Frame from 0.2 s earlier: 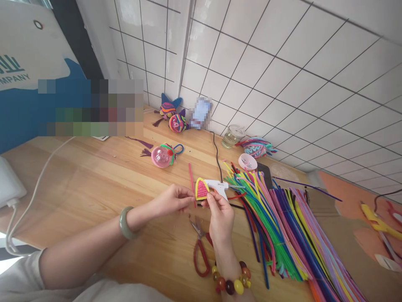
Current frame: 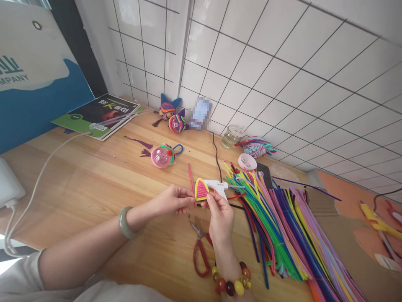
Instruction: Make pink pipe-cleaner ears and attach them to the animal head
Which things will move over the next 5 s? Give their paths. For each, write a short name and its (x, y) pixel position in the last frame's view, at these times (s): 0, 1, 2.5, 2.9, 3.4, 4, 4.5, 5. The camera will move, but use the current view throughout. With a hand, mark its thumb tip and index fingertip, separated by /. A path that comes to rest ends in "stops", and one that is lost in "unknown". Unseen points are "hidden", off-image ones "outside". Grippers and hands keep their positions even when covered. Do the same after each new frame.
pink pipe-cleaner ear with yellow trim: (202, 190) (192, 203) (192, 204) (192, 204) (192, 204) (191, 201) (191, 200) (193, 194)
left hand: (196, 200)/(195, 206) (193, 200)/(196, 197) (193, 203)/(195, 201) (192, 201)/(194, 201) (193, 201)/(195, 200) (192, 199)/(195, 198) (192, 197)/(194, 196) (193, 191)/(193, 187)
right hand: (209, 195)/(207, 194) (199, 201)/(197, 200) (199, 204)/(195, 199) (199, 203)/(194, 198) (198, 202)/(195, 198) (198, 202)/(199, 193) stops

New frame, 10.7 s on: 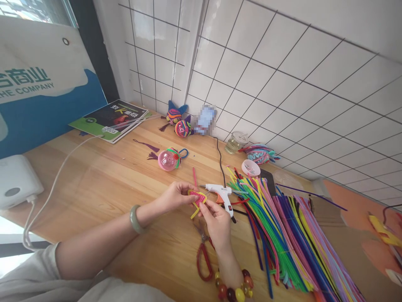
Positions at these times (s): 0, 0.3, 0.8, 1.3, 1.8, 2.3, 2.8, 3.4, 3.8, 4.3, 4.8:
right hand: (202, 203)/(199, 198) (202, 204)/(199, 199) (201, 204)/(199, 197) (202, 204)/(198, 200) (202, 204)/(198, 200) (202, 204)/(198, 202) (201, 204)/(198, 203) (201, 204)/(199, 202) (201, 204)/(198, 201) (201, 204)/(199, 201) (205, 204)/(206, 194)

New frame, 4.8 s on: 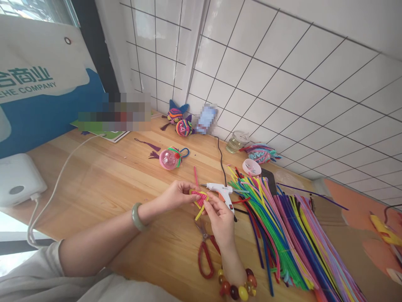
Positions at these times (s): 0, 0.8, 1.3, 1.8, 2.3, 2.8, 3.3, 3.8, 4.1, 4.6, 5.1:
pink pipe-cleaner ear with yellow trim: (201, 200) (200, 202) (199, 203) (199, 203) (208, 196) (207, 196) (206, 196) (206, 196) (206, 195) (205, 192) (206, 195)
left hand: (202, 197)/(204, 196) (202, 200)/(203, 199) (202, 201)/(203, 201) (202, 200)/(206, 187) (204, 212)/(205, 210) (205, 210)/(203, 215) (205, 208)/(205, 212) (205, 207)/(205, 210) (204, 205)/(203, 209) (203, 201)/(202, 205) (203, 206)/(202, 210)
right hand: (206, 202)/(207, 193) (208, 201)/(206, 197) (206, 203)/(204, 198) (207, 203)/(205, 198) (216, 199)/(215, 195) (216, 200)/(214, 196) (214, 200)/(213, 196) (213, 200)/(213, 196) (213, 200)/(213, 196) (222, 198)/(219, 192) (214, 201)/(213, 192)

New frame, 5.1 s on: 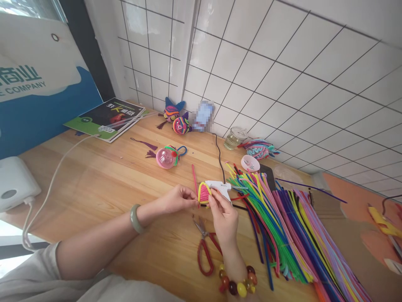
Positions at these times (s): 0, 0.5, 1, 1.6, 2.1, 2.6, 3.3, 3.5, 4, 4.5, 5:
pink pipe-cleaner ear with yellow trim: (203, 193) (203, 195) (197, 200) (196, 204) (195, 205) (195, 205) (196, 200) (196, 198) (194, 190) (193, 185) (189, 178)
white hot glue gun: (222, 188) (222, 188) (222, 188) (222, 188) (222, 188) (222, 188) (222, 188) (222, 188) (222, 188) (237, 180) (222, 194)
left hand: (200, 204)/(200, 208) (200, 204)/(200, 208) (198, 195)/(203, 186) (197, 200)/(198, 199) (196, 200)/(198, 201) (196, 201)/(198, 201) (196, 195)/(198, 194) (196, 193)/(197, 192) (193, 185)/(192, 182) (192, 182)/(191, 177) (189, 178)/(192, 174)
right hand: (212, 198)/(211, 190) (211, 200)/(207, 193) (205, 202)/(201, 195) (203, 204)/(198, 198) (202, 205)/(196, 200) (202, 205)/(196, 201) (206, 201)/(204, 192) (205, 200)/(204, 191) (226, 196)/(227, 194) (236, 194)/(237, 187) (219, 200)/(219, 202)

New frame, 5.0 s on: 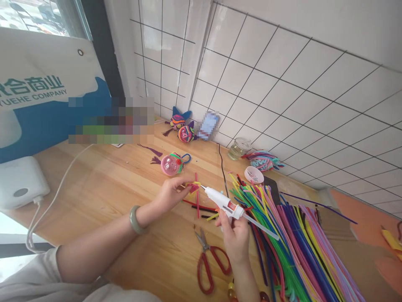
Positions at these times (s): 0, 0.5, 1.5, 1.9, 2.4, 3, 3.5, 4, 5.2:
white hot glue gun: (225, 206) (218, 205) stops

